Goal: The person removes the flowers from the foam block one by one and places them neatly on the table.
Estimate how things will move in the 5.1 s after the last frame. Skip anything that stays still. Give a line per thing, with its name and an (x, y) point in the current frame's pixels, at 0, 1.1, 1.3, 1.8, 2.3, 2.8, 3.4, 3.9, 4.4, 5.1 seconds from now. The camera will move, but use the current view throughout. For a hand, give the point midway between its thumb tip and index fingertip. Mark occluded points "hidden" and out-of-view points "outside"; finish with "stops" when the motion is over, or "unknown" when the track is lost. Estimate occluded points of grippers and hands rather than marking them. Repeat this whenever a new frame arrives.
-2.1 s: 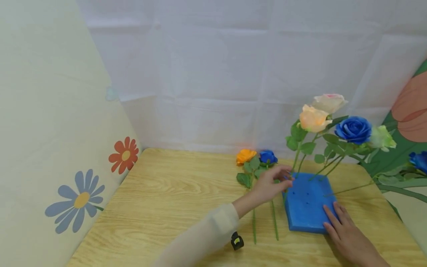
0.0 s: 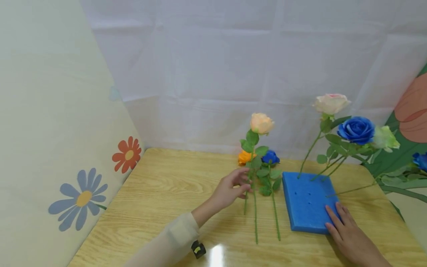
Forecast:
peach rose: (254, 151) (236, 156) (235, 158) (230, 161) (228, 165) (230, 172) (231, 176) stops
left hand: (236, 177) (222, 178) (221, 179) (218, 181) (216, 182) (216, 187) (218, 191) (216, 191) stops

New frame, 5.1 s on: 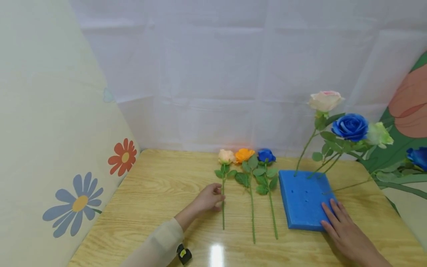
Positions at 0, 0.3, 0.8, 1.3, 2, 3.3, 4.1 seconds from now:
left hand: (210, 190) (213, 185) (230, 182) (247, 179) (270, 179) (302, 183) (316, 188)

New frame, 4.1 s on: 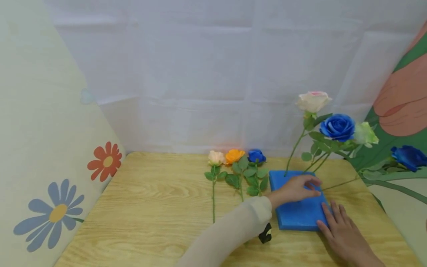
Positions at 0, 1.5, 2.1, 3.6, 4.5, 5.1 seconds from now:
dark blue rose with thin stem: (377, 171) (377, 177) (351, 154) (307, 139) (255, 142) (237, 143)
left hand: (306, 187) (314, 188) (310, 180) (280, 178) (235, 181) (219, 181)

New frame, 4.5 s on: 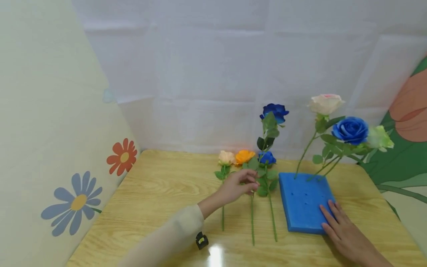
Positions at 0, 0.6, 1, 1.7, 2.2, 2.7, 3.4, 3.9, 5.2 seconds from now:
dark blue rose with thin stem: (266, 143) (247, 143) (242, 145) (229, 149) (221, 152) (213, 156) (207, 160) (204, 166) (206, 179)
left hand: (244, 180) (229, 180) (224, 182) (212, 185) (204, 188) (198, 190) (191, 191) (188, 195) (190, 202)

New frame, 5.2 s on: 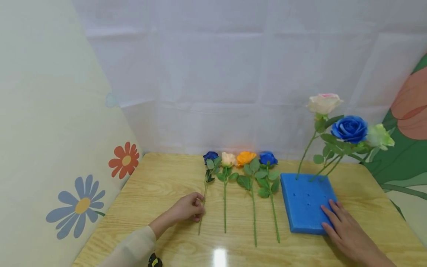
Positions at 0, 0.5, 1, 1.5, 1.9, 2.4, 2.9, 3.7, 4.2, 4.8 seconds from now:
left hand: (192, 203) (194, 191) (223, 181) (250, 171) (263, 165) (273, 160) (281, 159) (289, 159) (289, 162) (287, 158)

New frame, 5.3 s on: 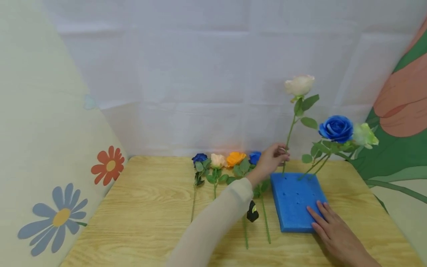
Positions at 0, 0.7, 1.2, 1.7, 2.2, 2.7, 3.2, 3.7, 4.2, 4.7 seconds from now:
white rose with pink center: (294, 119) (284, 119) (278, 124) (273, 127) (261, 129) (247, 132) (233, 135) (220, 137) (206, 140) (194, 143)
left hand: (273, 152) (264, 154) (258, 159) (251, 163) (240, 168) (227, 171) (215, 174) (202, 176) (189, 178) (178, 181)

